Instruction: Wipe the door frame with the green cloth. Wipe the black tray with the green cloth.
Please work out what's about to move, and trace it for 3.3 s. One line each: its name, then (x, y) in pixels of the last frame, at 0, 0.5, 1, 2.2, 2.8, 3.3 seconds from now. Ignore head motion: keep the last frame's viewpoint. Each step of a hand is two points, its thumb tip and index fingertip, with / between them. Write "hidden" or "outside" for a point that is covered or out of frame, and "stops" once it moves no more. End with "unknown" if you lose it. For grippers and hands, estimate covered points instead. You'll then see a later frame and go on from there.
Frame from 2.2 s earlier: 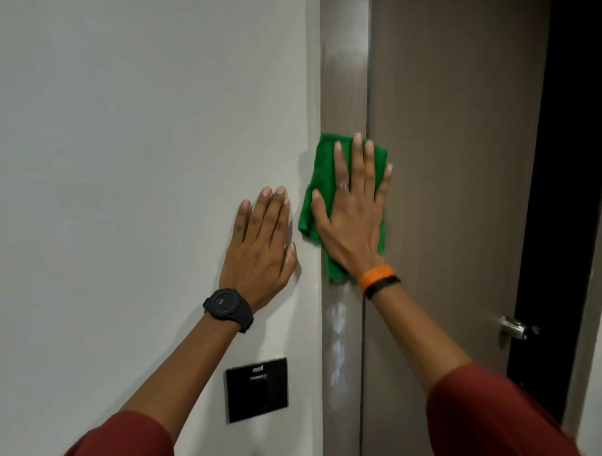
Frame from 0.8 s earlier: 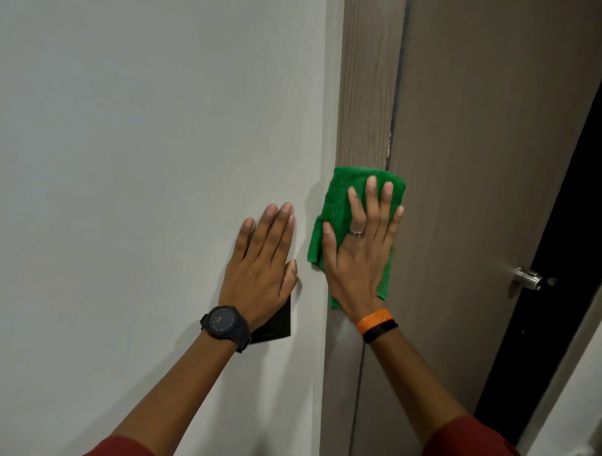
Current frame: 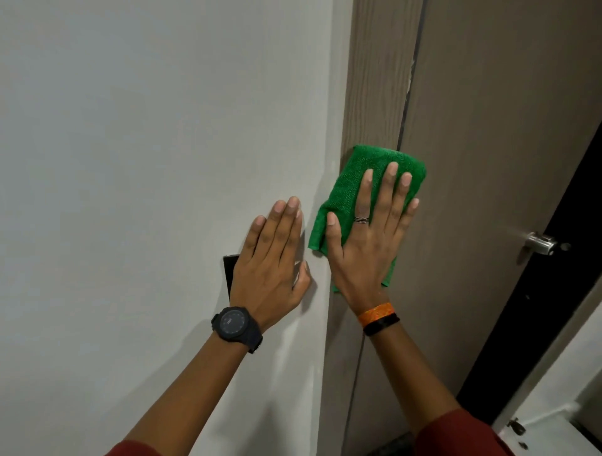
green cloth: (369, 214) (351, 307) (377, 124) (393, 3) (367, 174) (299, 398)
left hand: (299, 254)/(291, 203) (310, 281)/(305, 228) (299, 158)/(287, 94) (277, 103)/(259, 14) (245, 146)/(223, 68) (176, 426)/(188, 369)
right hand: (337, 205)/(379, 169) (326, 302)/(358, 280) (342, 118)/(386, 72) outside (352, 176)/(361, 131) (301, 365)/(289, 332)

